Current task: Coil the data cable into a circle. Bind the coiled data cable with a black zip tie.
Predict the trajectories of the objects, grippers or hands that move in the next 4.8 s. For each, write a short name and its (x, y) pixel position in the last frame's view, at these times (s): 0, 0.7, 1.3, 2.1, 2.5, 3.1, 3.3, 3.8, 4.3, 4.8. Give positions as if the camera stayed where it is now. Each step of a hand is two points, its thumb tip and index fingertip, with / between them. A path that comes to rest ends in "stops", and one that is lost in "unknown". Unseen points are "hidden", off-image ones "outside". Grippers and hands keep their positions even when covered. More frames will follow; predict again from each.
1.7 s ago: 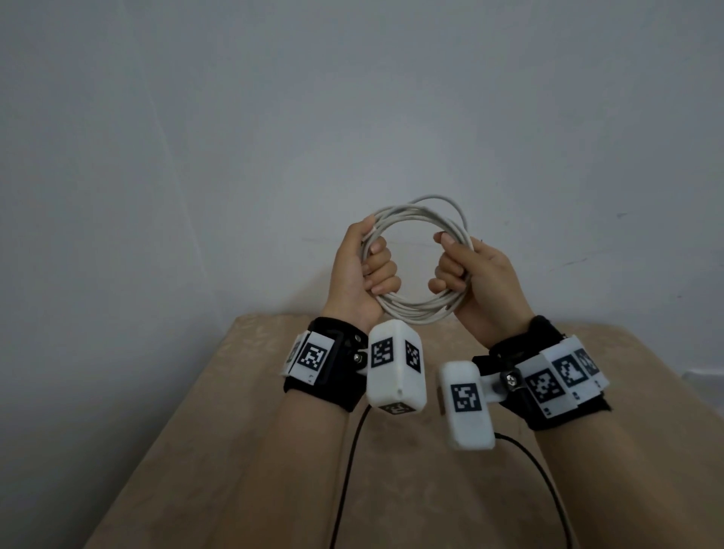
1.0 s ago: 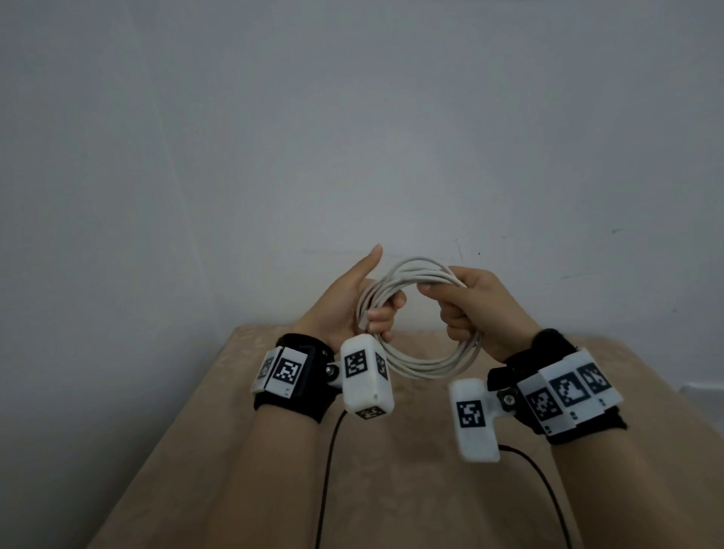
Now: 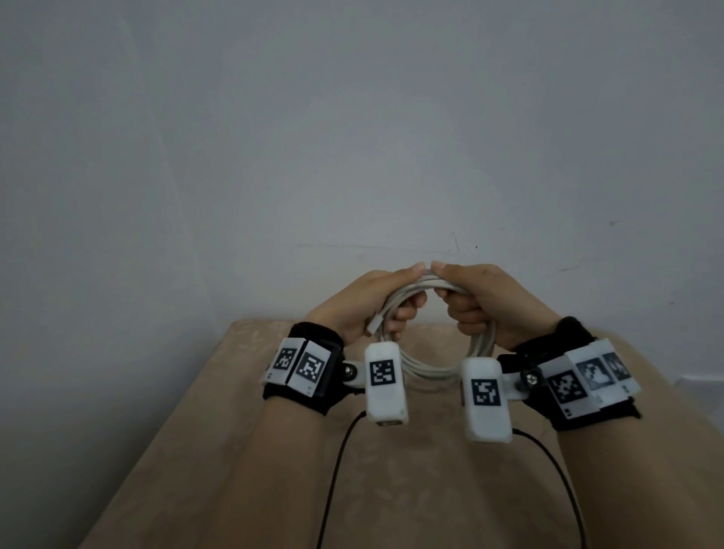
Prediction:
coiled white data cable: (434, 326) (423, 322) (425, 318) (414, 317) (410, 312) (407, 303) (408, 294) (418, 285) (422, 297) (398, 289)
black cable tie strap: hidden (503, 318) (503, 318) (474, 253) (412, 268) (423, 269) (434, 268) (461, 247) (462, 246) (450, 258)
left hand: (425, 263)/(418, 306) (411, 259)/(389, 293) (409, 258)/(390, 292) (392, 255)/(386, 294) (399, 239)/(387, 281) (396, 250)/(389, 275) (383, 242)/(381, 272) (401, 243)/(399, 281) (427, 266)/(427, 304) (389, 251)/(393, 271)
right hand: (432, 262)/(445, 295) (488, 247)/(462, 269) (498, 284)/(493, 296) (480, 253)/(471, 255) (426, 259)/(416, 263) (426, 253)/(417, 274) (438, 249)/(433, 268) (453, 234)/(448, 249) (457, 234)/(451, 250) (449, 242)/(439, 259)

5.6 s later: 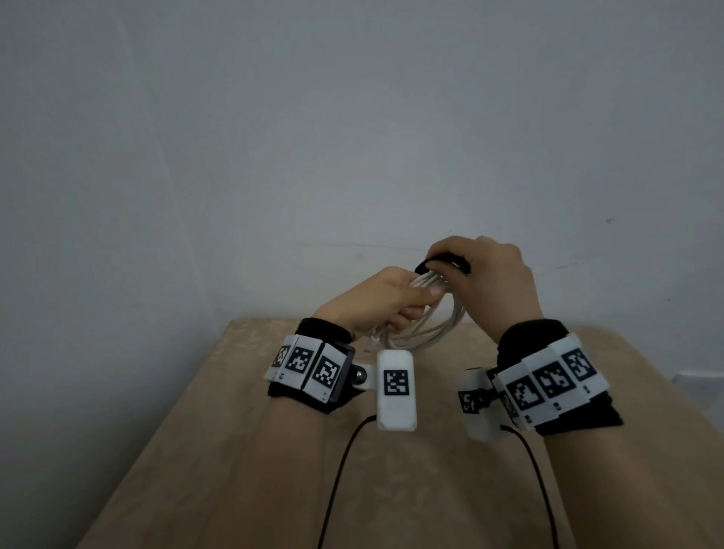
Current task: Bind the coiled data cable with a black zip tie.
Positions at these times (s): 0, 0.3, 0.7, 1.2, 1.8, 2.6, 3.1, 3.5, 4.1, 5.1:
coiled white data cable: (421, 309) (422, 321) (423, 325) (415, 318) (410, 311) (424, 315) (420, 316) (418, 317) (420, 319) (424, 313)
black cable tie strap: (442, 260) (444, 268) (443, 274) (439, 260) (428, 267) (441, 272) (418, 282) (407, 277) (406, 277) (441, 257)
left hand: (441, 291)/(430, 306) (437, 289)/(428, 304) (441, 289)/(430, 302) (426, 278)/(417, 299) (414, 266)/(406, 292) (429, 270)/(418, 293) (408, 263)/(394, 279) (405, 262)/(401, 272) (408, 267)/(401, 281) (419, 268)/(427, 286)
right hand: (432, 257)/(428, 257) (433, 266)/(425, 273) (438, 271)/(429, 281) (444, 249)/(436, 252) (417, 267)/(415, 266) (427, 255)/(434, 244) (407, 287)/(438, 274) (409, 286)/(427, 281) (414, 283)/(415, 278) (433, 258)/(434, 249)

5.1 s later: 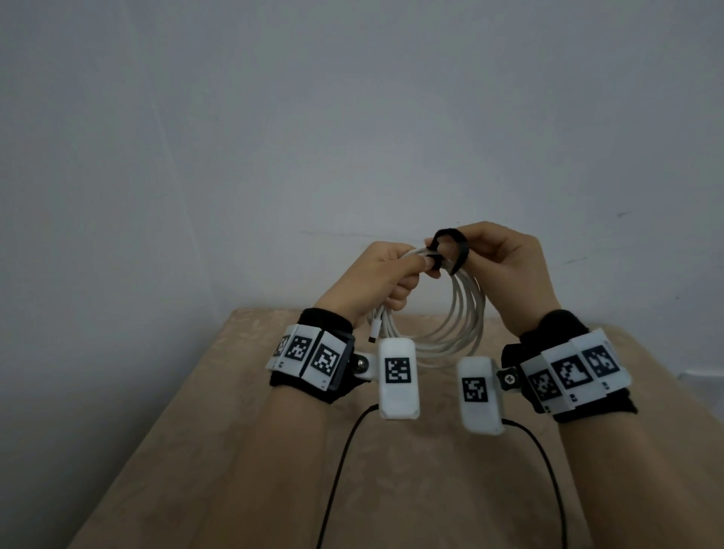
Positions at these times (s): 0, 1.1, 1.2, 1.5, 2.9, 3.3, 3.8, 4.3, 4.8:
coiled white data cable: (431, 304) (424, 306) (419, 306) (422, 306) (438, 301) (440, 315) (440, 323) (440, 325) (440, 332)
black cable tie strap: (449, 248) (435, 267) (430, 270) (429, 271) (435, 264) (448, 282) (453, 292) stops
left hand: (426, 259)/(434, 278) (411, 251)/(417, 270) (408, 251)/(412, 270) (404, 254)/(408, 270) (430, 239)/(422, 268) (452, 262)/(439, 290) (456, 271)/(456, 301) (453, 274)/(445, 301) (458, 283)/(446, 310)
right hand: (441, 249)/(442, 240) (428, 262)/(425, 249) (424, 262)/(423, 253) (421, 261)/(419, 254) (471, 223)/(450, 228) (475, 217)/(432, 280) (448, 262)/(437, 282) (440, 286)/(426, 294) (443, 280)/(446, 300)

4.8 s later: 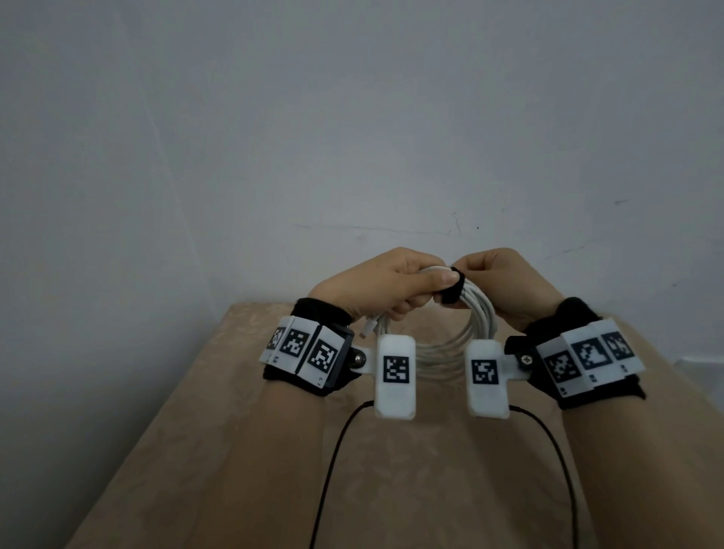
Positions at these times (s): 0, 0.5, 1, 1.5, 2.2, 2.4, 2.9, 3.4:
coiled white data cable: (436, 323) (435, 324) (440, 326) (436, 307) (439, 304) (432, 300) (430, 309) (423, 305)
black cable tie strap: (452, 286) (455, 280) (457, 275) (445, 262) (428, 252) (422, 247) (432, 253) (429, 249)
left hand: (454, 273)/(441, 301) (457, 278)/(436, 304) (459, 278)/(434, 303) (439, 259)/(425, 286) (423, 238)/(416, 271) (416, 236)/(410, 266) (425, 244)/(418, 275) (420, 239)/(416, 270)
right hand: (439, 271)/(443, 291) (446, 243)/(455, 258) (446, 230)/(452, 243) (439, 228)/(447, 238) (425, 248)/(435, 250) (424, 243)/(420, 246) (418, 268)/(415, 249) (418, 260)/(413, 250)

